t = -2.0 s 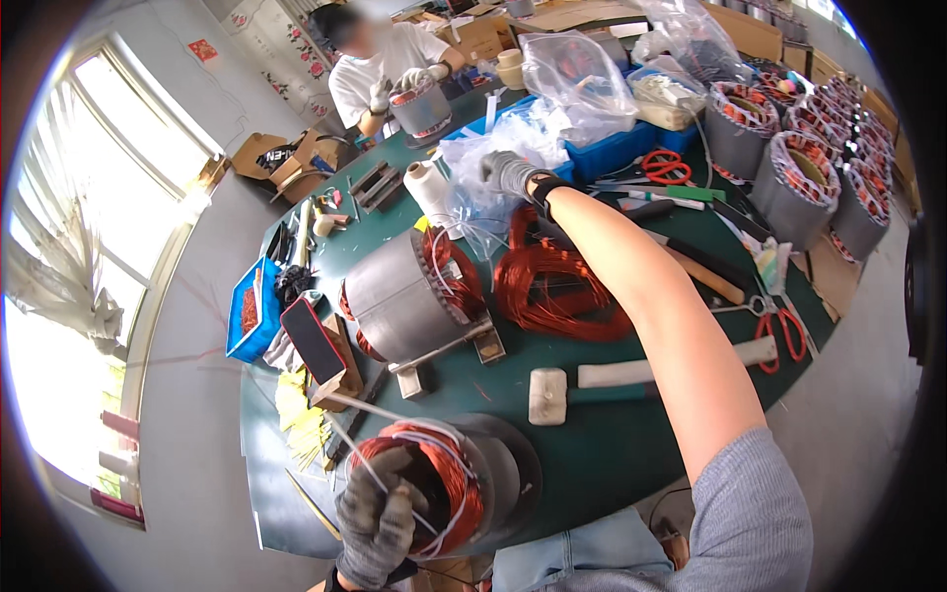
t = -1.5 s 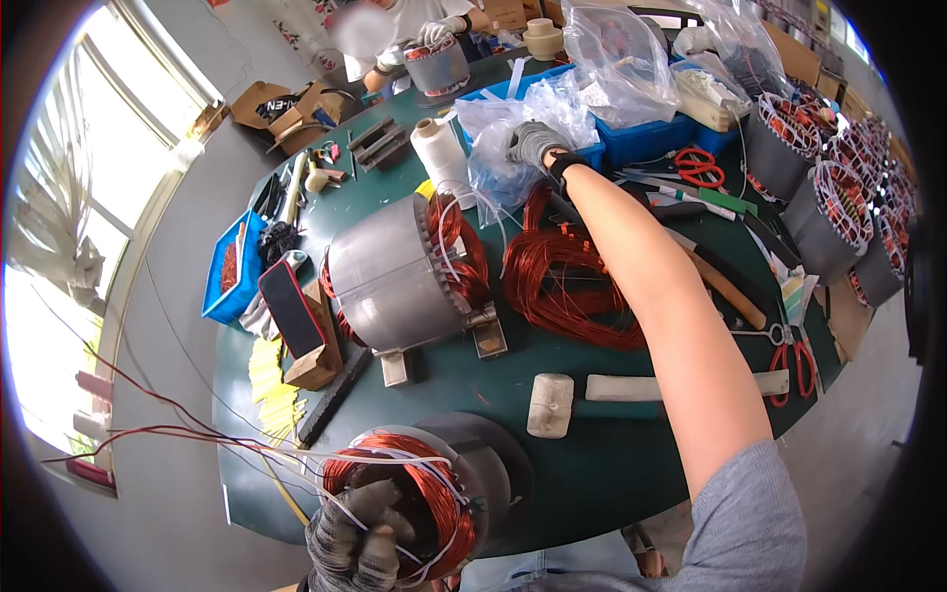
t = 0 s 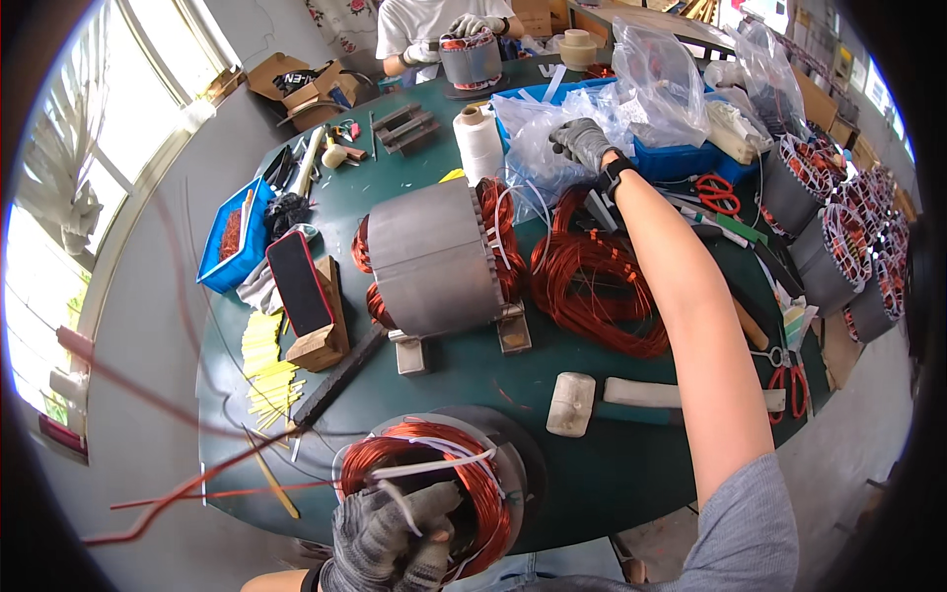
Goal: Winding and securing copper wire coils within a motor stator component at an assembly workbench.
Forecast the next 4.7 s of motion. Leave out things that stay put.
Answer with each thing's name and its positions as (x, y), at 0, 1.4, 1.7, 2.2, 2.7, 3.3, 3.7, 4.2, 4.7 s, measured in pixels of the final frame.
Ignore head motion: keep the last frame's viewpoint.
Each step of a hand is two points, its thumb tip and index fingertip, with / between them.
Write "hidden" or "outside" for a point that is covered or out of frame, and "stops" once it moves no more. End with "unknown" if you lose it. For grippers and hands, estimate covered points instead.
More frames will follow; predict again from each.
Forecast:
white insulating sleeves: (562, 139) outside hidden hidden hidden hidden hidden hidden hidden
left hand: (444, 534)/(451, 494) (356, 507)/(361, 478) (212, 547)/(206, 483) unknown
right hand: (548, 141)/(550, 152) outside outside/(256, 587) unknown

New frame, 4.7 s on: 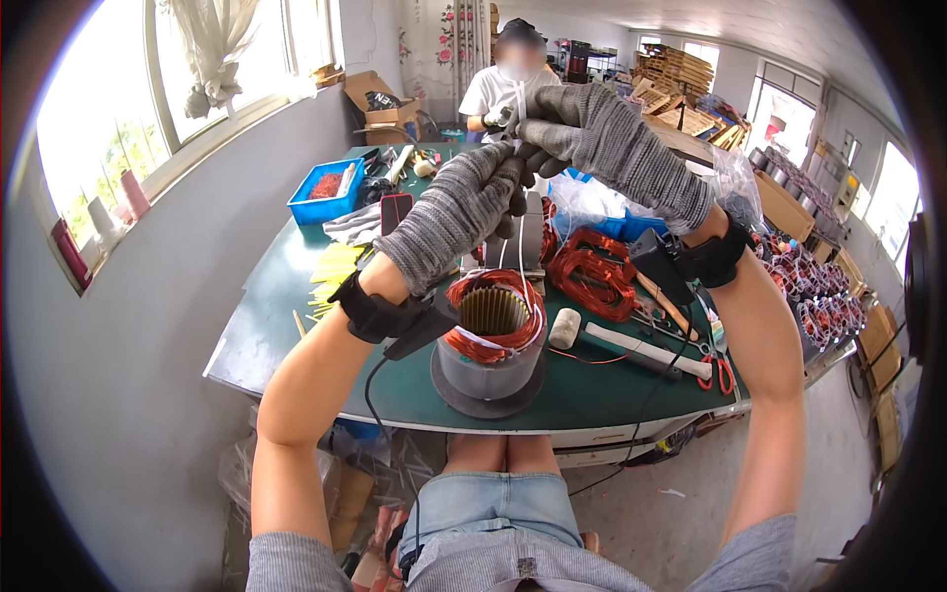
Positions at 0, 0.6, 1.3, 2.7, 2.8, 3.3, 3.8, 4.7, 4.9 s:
white insulating sleeves: (522, 110) (484, 198) (487, 275) (475, 104) (473, 104) (474, 278) (473, 292) (566, 324) (564, 315)
left hand: (522, 174)/(524, 171) (467, 248)/(481, 245) (377, 269)/(391, 265) (464, 153)/(470, 147) (466, 156)/(471, 148) (422, 287)/(434, 281) (429, 318)/(433, 301) (489, 362)/(503, 328) (502, 362)/(515, 333)
right hand: (523, 132)/(515, 132) (482, 240)/(483, 236) (491, 260)/(485, 259) (475, 103)/(468, 110) (471, 109)/(464, 113) (439, 282)/(435, 278) (439, 313)/(432, 299) (560, 363)/(554, 341) (560, 342)/(556, 333)

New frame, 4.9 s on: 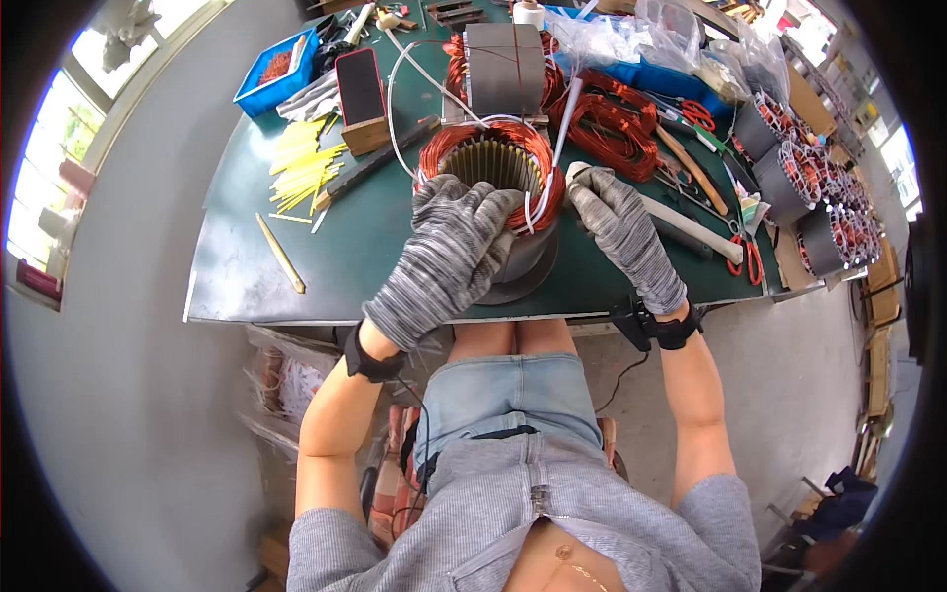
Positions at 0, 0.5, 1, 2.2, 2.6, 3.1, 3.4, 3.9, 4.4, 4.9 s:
white insulating sleeves: (580, 172) (593, 195) (609, 199) hidden hidden hidden hidden hidden hidden hidden
spool of white binding cord: (528, 16) (528, 16) (528, 16) (528, 16) (528, 16) (528, 16) (528, 16) (528, 16) (538, 19) (816, 210)
left hand: (506, 236)/(520, 198) (556, 222)/(546, 194) (559, 229)/(569, 185) (497, 240)/(490, 195) (584, 323)/(610, 295) (632, 335)/(664, 296) (503, 348)/(532, 304) (383, 285)/(379, 259) (398, 284)/(392, 256) (582, 285)/(594, 235)
right hand: (577, 206)/(571, 195) (566, 160)/(570, 172) (554, 143)/(561, 150) (774, 254)/(772, 254) (721, 315)/(721, 309) (683, 353)/(684, 338) (658, 312)/(651, 302) (576, 32)/(576, 29) (549, 19)/(553, 7) (868, 228)/(876, 185)

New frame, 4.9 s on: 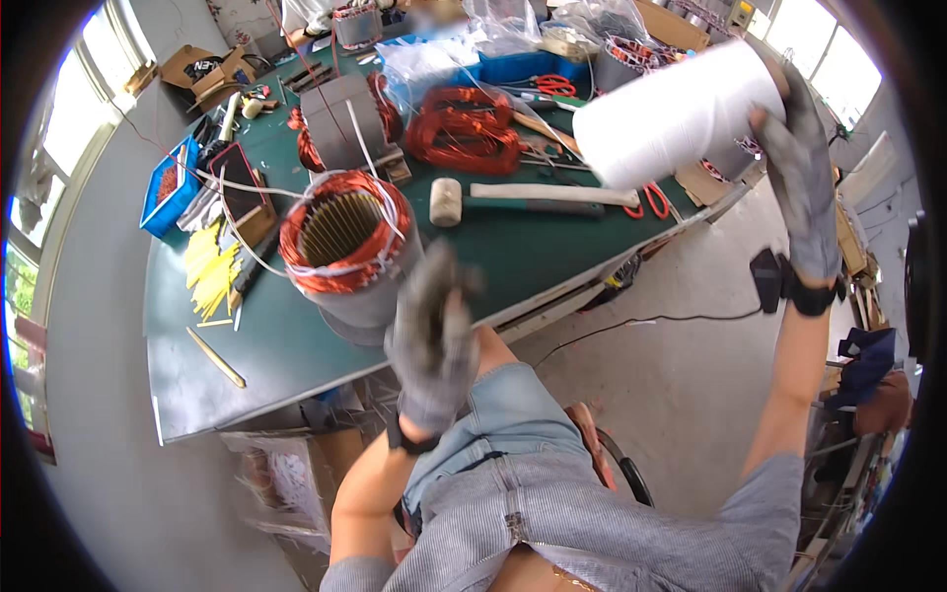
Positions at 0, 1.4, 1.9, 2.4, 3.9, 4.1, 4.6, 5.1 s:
spool of white binding cord: (678, 115) (602, 179) hidden hidden (607, 186) stops
length of white binding cord: hidden (336, 363) (312, 365) (322, 425) (526, 351) (528, 343) (542, 336) (586, 280)
left hand: (455, 298)/(445, 248) (205, 522)/(185, 505) (161, 537)/(174, 545) (155, 556)/(162, 550) (425, 376)/(407, 319) (469, 388)/(471, 390) (541, 309)/(547, 304) (547, 240)/(552, 250)
right hand: (747, 103)/(746, 57) (615, 167)/(625, 135) unknown

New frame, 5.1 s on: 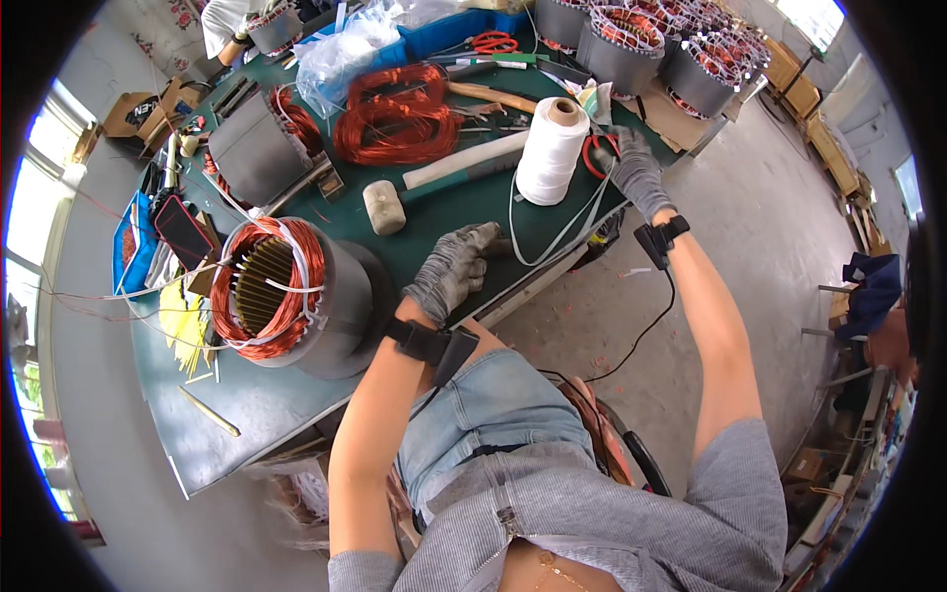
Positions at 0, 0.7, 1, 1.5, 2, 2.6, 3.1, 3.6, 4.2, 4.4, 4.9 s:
spool of white binding cord: (550, 151) (550, 151) (550, 151) (550, 151) (550, 151) (550, 151) (391, 8) (286, 81) hidden hidden hidden
red-handled scissors: (599, 148) (599, 148) (605, 169) (547, 279) (527, 214) (614, 157) (599, 140) stops
length of white binding cord: (547, 259) (508, 278) (508, 271) (497, 267) (503, 254) (459, 291) (457, 324) (444, 328) (421, 333) (397, 370) (405, 382)
left hand: (490, 228)/(500, 236) (484, 230)/(481, 221) (490, 212)/(489, 222) (488, 207)/(495, 211) (495, 174)/(502, 171) (457, 298)/(455, 292) (448, 340)/(447, 320) (458, 343)/(458, 328) (420, 350)/(420, 332) (393, 379)/(394, 365) (387, 396)/(398, 389)
right hand: (599, 160)/(612, 132) (620, 197)/(617, 164) (613, 191)/(619, 156) (551, 270)/(535, 289) (515, 198)/(508, 215) (619, 166)/(628, 132) (411, 5)/outside (278, 96)/(277, 75) (435, 341)/(405, 313) (419, 374)/(401, 362) (412, 380)/(412, 376)

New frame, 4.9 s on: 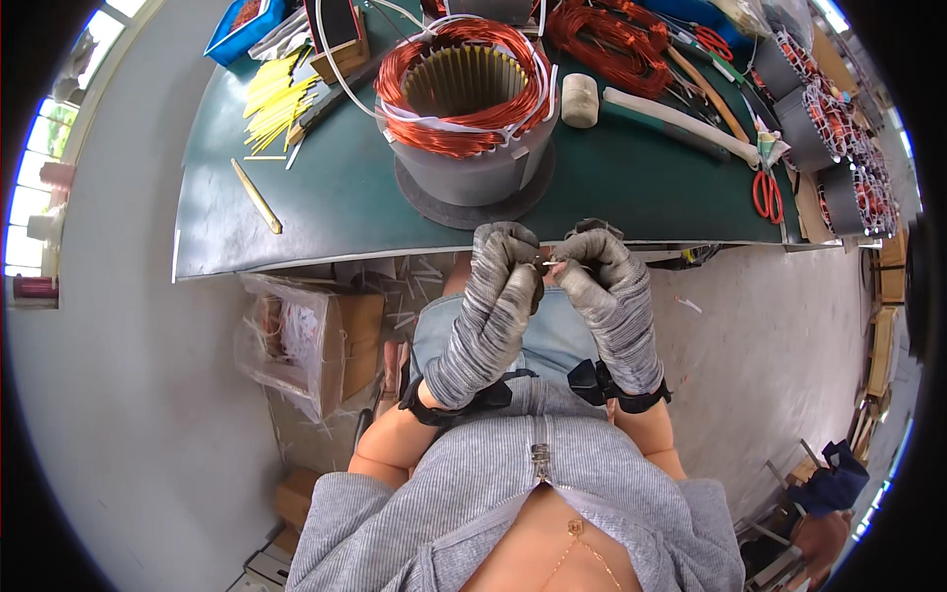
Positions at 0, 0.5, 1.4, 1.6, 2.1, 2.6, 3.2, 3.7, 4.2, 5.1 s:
length of white binding cord: (549, 263) (549, 252) (558, 243) (547, 274) (501, 309) (460, 276) (493, 332) (603, 257) (602, 261) (527, 235)
left hand: (527, 267)/(537, 266) (538, 272)/(549, 256) (549, 266)/(552, 242) (565, 267)/(576, 242) (163, 289)/(168, 275) (234, 247)/(252, 210) (169, 274)/(178, 265) (576, 310)/(575, 310) (540, 292)/(539, 290) (511, 238)/(534, 249)
right hand: (556, 265)/(557, 261) (553, 262)/(555, 252) (571, 236)/(565, 231) (592, 226)/(582, 222) (788, 298)/(788, 289) (569, 320)/(556, 276) (710, 292)/(708, 291) (641, 230)/(634, 223) (666, 241)/(659, 237) (530, 266)/(529, 259)

